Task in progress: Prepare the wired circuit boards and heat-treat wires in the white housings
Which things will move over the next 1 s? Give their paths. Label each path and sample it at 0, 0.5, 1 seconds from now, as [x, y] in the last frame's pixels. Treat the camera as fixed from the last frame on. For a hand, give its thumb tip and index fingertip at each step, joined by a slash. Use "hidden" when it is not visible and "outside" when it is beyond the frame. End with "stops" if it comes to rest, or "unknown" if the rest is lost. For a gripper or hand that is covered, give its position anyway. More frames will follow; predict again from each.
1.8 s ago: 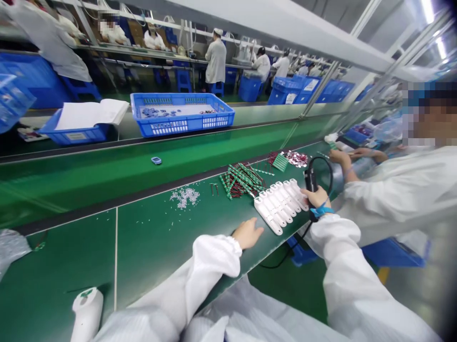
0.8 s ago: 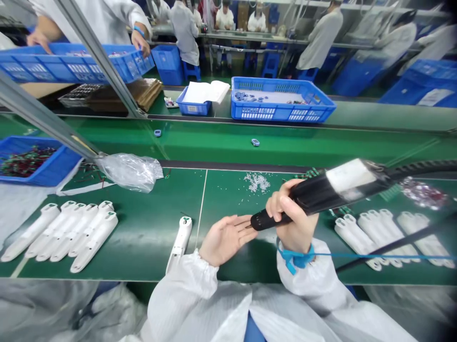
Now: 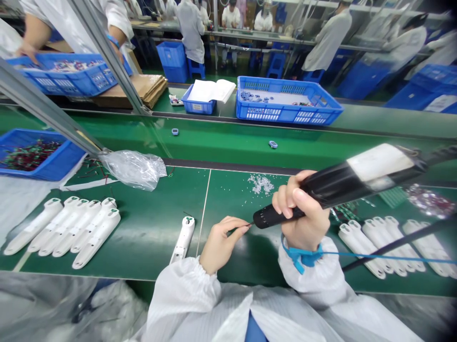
black electric screwdriver: [336, 186] [306, 179] [295, 193]
left hand: [249, 228]/[254, 226] [238, 229]/[250, 239] [218, 227]/[217, 217]
right hand: [293, 191]/[300, 179] [285, 185]/[288, 173] [286, 188]/[291, 177]

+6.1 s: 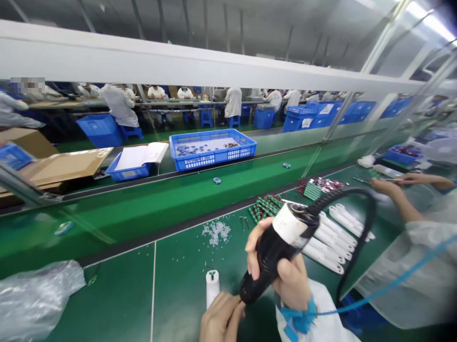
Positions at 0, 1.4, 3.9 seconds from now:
black electric screwdriver: [277, 249] [217, 227] [251, 271]
white plastic housing: hidden [217, 314] [210, 340]
right hand: [280, 263]/[265, 228] [202, 232]/[205, 225] [235, 283]/[239, 270]

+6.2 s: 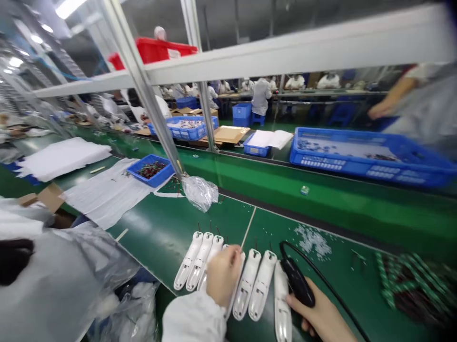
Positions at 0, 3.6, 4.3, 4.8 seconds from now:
black electric screwdriver: [298, 282] hidden hidden outside
bunch of white plastic housings: [225, 273] hidden [261, 283] [261, 283]
left hand: [236, 252]/[239, 251] [307, 219]/[311, 221] unknown

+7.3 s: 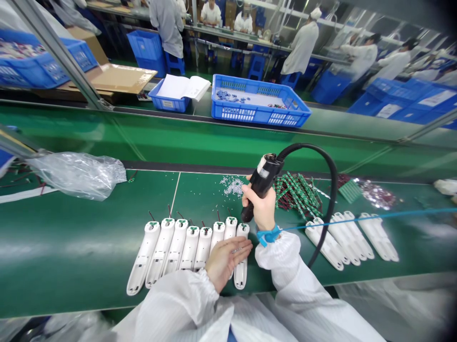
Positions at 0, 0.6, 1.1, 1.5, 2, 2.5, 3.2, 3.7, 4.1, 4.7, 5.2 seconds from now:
black electric screwdriver: [260, 184] [304, 182] [285, 185] [292, 183] [290, 184] [274, 179] [260, 179] [259, 180] [275, 191] [279, 199] [290, 201]
handful of small screws: [236, 251] [226, 244] [228, 244] [225, 244] [225, 244] [226, 249] [227, 248] [223, 253] [223, 248] stops
left hand: [242, 245]/[245, 239] [229, 230]/[236, 229] [229, 230]/[238, 229] [230, 230]/[235, 228] [230, 231]/[235, 228] [234, 236]/[239, 237] [235, 237]/[240, 237] [233, 237]/[237, 238] [227, 226]/[232, 231] [225, 223]/[231, 230] [225, 223]/[230, 228]
right hand: [243, 187]/[247, 180] [276, 188]/[277, 175] [258, 189]/[262, 177] [265, 188]/[269, 177] [265, 187]/[268, 176] [252, 180]/[259, 173] [241, 181]/[246, 176] [240, 182]/[246, 174] [253, 195]/[258, 182] [252, 202]/[257, 189] [253, 206]/[260, 193]

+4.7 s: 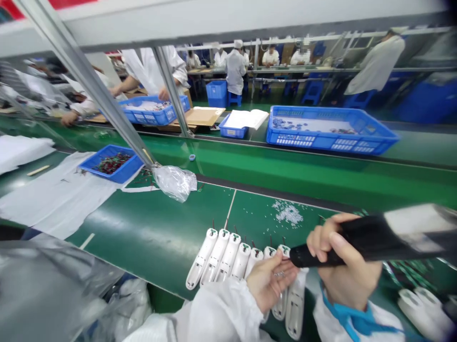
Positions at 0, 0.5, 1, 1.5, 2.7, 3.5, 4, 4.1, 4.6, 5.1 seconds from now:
black electric screwdriver: [371, 238] [391, 244] [372, 238] [323, 210] [375, 220] [351, 225] [344, 224] [343, 225] [355, 219] [349, 224]
left hand: [282, 248]/[288, 258] [281, 248]/[287, 254] [282, 249]/[291, 256] [278, 271]/[286, 267] [284, 260]/[290, 268] [293, 279]/[287, 291] [288, 272]/[282, 280] [284, 263]/[281, 268] [270, 244]/[270, 265] [273, 244]/[279, 259]
right hand: [330, 233]/[337, 220] [333, 238]/[341, 226] [322, 231]/[331, 220] [299, 205]/[305, 202] [333, 219]/[337, 209] [324, 221]/[324, 211] [312, 223]/[315, 213] [308, 222]/[313, 212] [329, 213]/[333, 205] [317, 218]/[323, 208]

